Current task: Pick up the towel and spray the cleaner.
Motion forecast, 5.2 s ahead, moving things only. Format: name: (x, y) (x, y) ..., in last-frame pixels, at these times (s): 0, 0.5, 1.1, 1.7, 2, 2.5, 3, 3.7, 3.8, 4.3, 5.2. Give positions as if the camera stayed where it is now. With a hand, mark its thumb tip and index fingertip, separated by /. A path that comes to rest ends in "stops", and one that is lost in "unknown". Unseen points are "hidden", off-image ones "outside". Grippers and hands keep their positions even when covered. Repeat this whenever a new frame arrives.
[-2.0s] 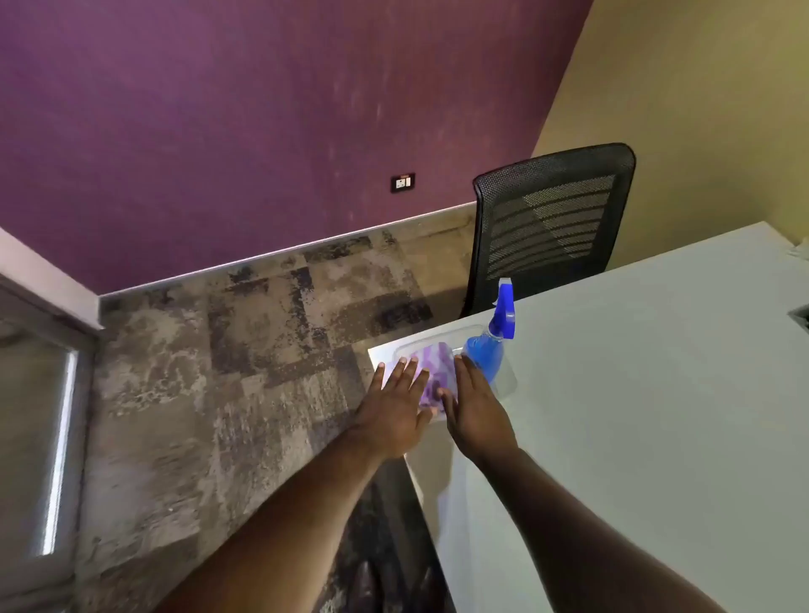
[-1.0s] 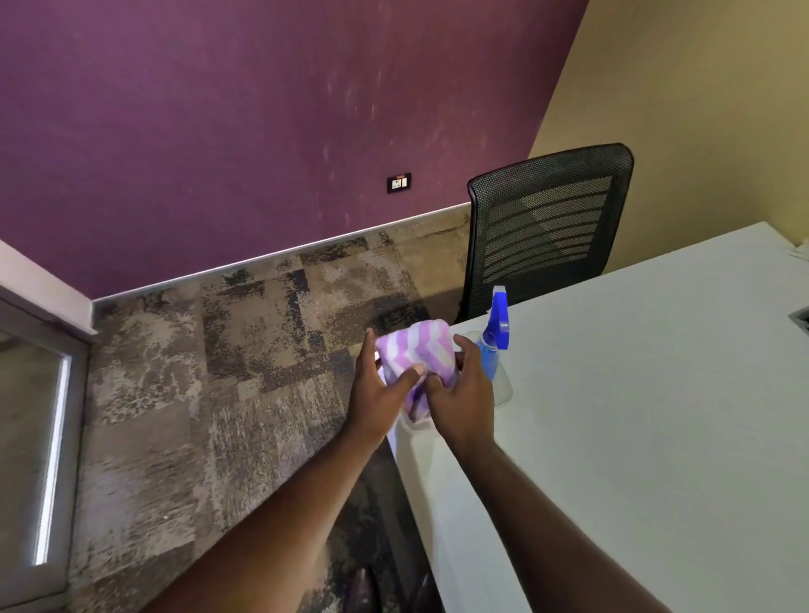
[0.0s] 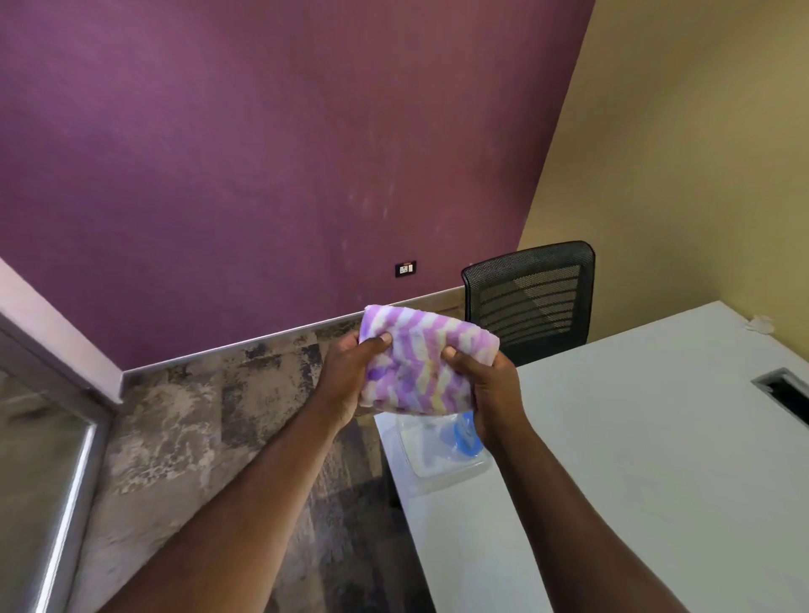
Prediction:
purple and white striped towel: (422, 361) (417, 342) (398, 350) (384, 356) (387, 314) (387, 171) (350, 96) (357, 109) (358, 104) (370, 76) (391, 104)
blue spray bottle of glass cleaner: (468, 432) (468, 432) (468, 432) (472, 410) (470, 380) (498, 351) (438, 330) (475, 302) (505, 346) (537, 455) (534, 405)
left hand: (389, 340)/(393, 339) (396, 313)/(415, 327) (379, 320)/(390, 329) (364, 326)/(375, 334) (368, 283)/(378, 290) (378, 146)/(381, 134) (343, 68)/(351, 58) (326, 63)/(341, 62) (327, 59)/(339, 56) (333, 29)/(349, 25) (372, 63)/(383, 59)
right hand: (445, 357)/(451, 346) (423, 388)/(414, 353) (473, 402)/(513, 375) (468, 372)/(478, 368) (466, 332)/(473, 337) (438, 189)/(461, 213) (355, 61)/(388, 124) (414, 47)/(436, 100) (421, 85)/(451, 129) (440, 207)/(465, 246) (420, 137)/(453, 191)

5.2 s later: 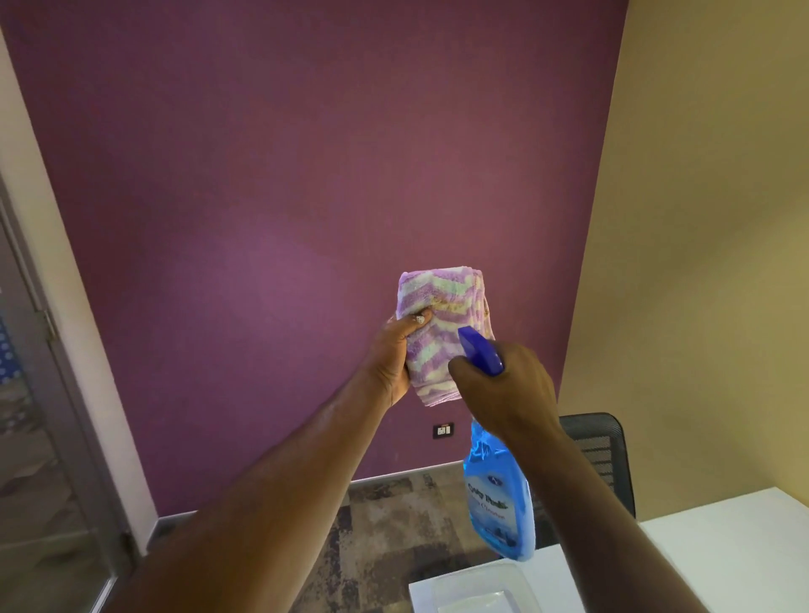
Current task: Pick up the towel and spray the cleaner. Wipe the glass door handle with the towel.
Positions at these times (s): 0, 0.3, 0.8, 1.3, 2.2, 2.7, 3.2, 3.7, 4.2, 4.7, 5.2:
purple and white striped towel: (442, 332) (437, 340) (444, 341) (449, 362) (430, 411) (445, 405) (392, 370) (285, 364) (127, 362) outside outside
blue spray bottle of glass cleaner: (497, 470) (492, 441) (532, 475) (514, 564) (516, 587) (517, 597) (517, 597) hidden hidden hidden hidden
left hand: (434, 318)/(439, 310) (437, 331)/(444, 323) (431, 323)/(436, 315) (433, 354)/(439, 345) (421, 399)/(424, 393) (433, 390)/(436, 384) (389, 358)/(389, 350) (253, 327)/(266, 337) (87, 321)/(96, 328) outside outside
right hand: (458, 360)/(474, 383) (442, 319)/(465, 346) (488, 364)/(505, 386) (500, 485)/(518, 492) (503, 549)/(524, 554) (506, 487)/(527, 471) (405, 345)/(407, 333) (277, 354)/(291, 338) (116, 341)/(122, 336) outside outside

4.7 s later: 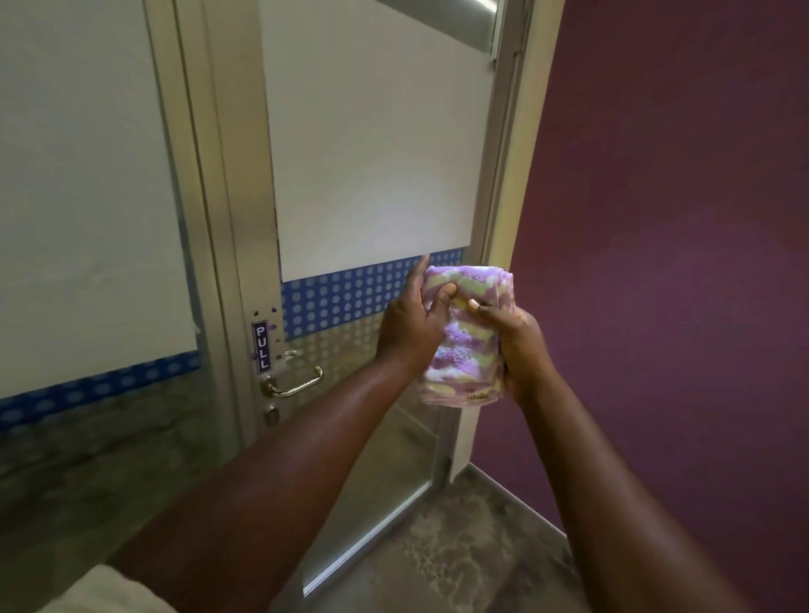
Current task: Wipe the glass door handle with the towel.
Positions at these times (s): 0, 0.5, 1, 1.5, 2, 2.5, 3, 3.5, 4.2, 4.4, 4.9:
purple and white striped towel: (466, 335) (367, 315) (338, 351) (308, 297) (269, 326) (276, 327) (282, 340) (280, 346) (279, 354) (284, 365) (273, 317)
left hand: (441, 284)/(420, 253) (329, 277)/(314, 258) (247, 273)/(241, 237) (248, 262)/(238, 230) stops
right hand: (466, 308)/(462, 298) (366, 307)/(363, 295) (335, 340)/(336, 337) (303, 306)/(314, 293) (262, 342)/(258, 328) (273, 345)/(263, 331) (277, 359)/(272, 343) (269, 362)/(256, 350) (271, 375)/(257, 361) (272, 384)/(257, 372) (271, 328)/(266, 317)

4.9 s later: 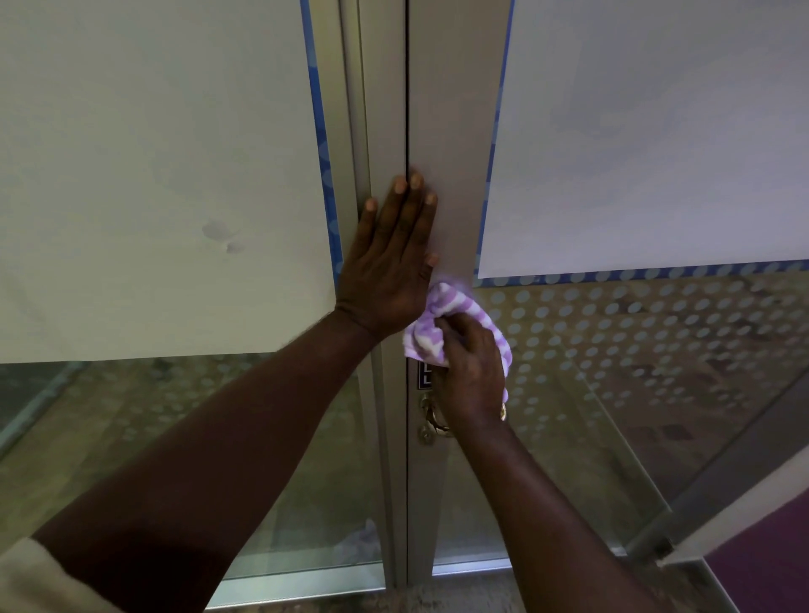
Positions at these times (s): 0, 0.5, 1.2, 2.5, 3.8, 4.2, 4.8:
purple and white striped towel: (453, 326) (535, 355) (500, 386) (448, 358) (469, 387) (522, 364) (540, 363)
left hand: (423, 244)/(416, 189) (422, 246)/(418, 189) (498, 370)/(490, 358) (411, 230)/(423, 186) (458, 422)/(484, 347) (472, 376)/(486, 336) (466, 428)/(485, 365)
right hand: (445, 343)/(443, 325) (523, 368)/(529, 355) (548, 382)/(569, 360) (430, 417)/(428, 358) (495, 416)/(483, 386) (521, 393)/(583, 369) (528, 385)/(538, 362)

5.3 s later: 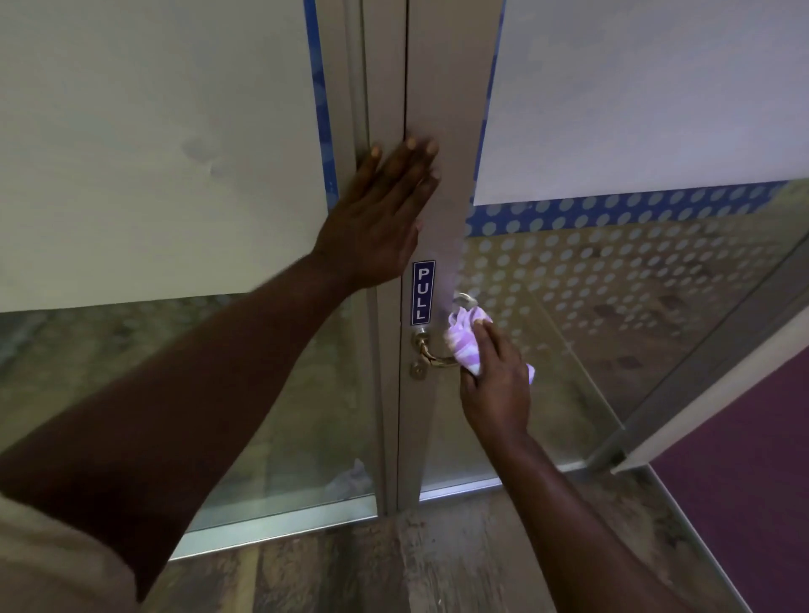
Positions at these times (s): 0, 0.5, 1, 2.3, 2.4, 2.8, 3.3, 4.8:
purple and white striped towel: (473, 341) (439, 313) (480, 279) (462, 344) (464, 344) (470, 344) (486, 337) (490, 371)
left hand: (410, 212)/(425, 158) (407, 205)/(422, 159) (408, 210)/(420, 161) (408, 213)/(419, 166) (408, 213)/(419, 166) (407, 213)/(421, 166) (405, 214)/(423, 166) (473, 329)/(466, 307)
right hand: (468, 368)/(479, 322) (404, 338)/(426, 297) (467, 321)/(478, 279) (429, 372)/(427, 348) (433, 371)/(432, 347) (427, 366)/(431, 345) (462, 352)/(464, 338) (509, 382)/(506, 357)

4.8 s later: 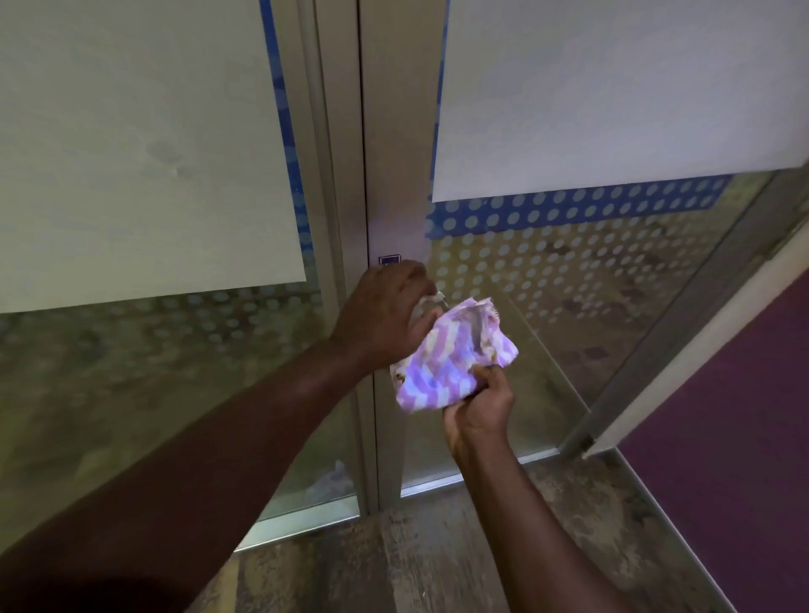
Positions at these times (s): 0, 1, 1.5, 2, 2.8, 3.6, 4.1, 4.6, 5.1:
purple and white striped towel: (453, 355) (477, 333) (500, 318) (453, 332) (457, 318) (443, 306) (445, 320) (428, 302) (424, 323)
left hand: (435, 316)/(428, 296) (469, 327)/(465, 345) (390, 217)/(395, 161) (380, 204)/(384, 151) stops
right hand: (471, 365)/(467, 341) (459, 379)/(478, 332) (493, 346)/(504, 317) (420, 376)/(421, 341) (431, 324)/(432, 318) (416, 307)/(415, 302) (410, 329)/(408, 327) (397, 318)/(391, 305) (392, 353)/(386, 334)

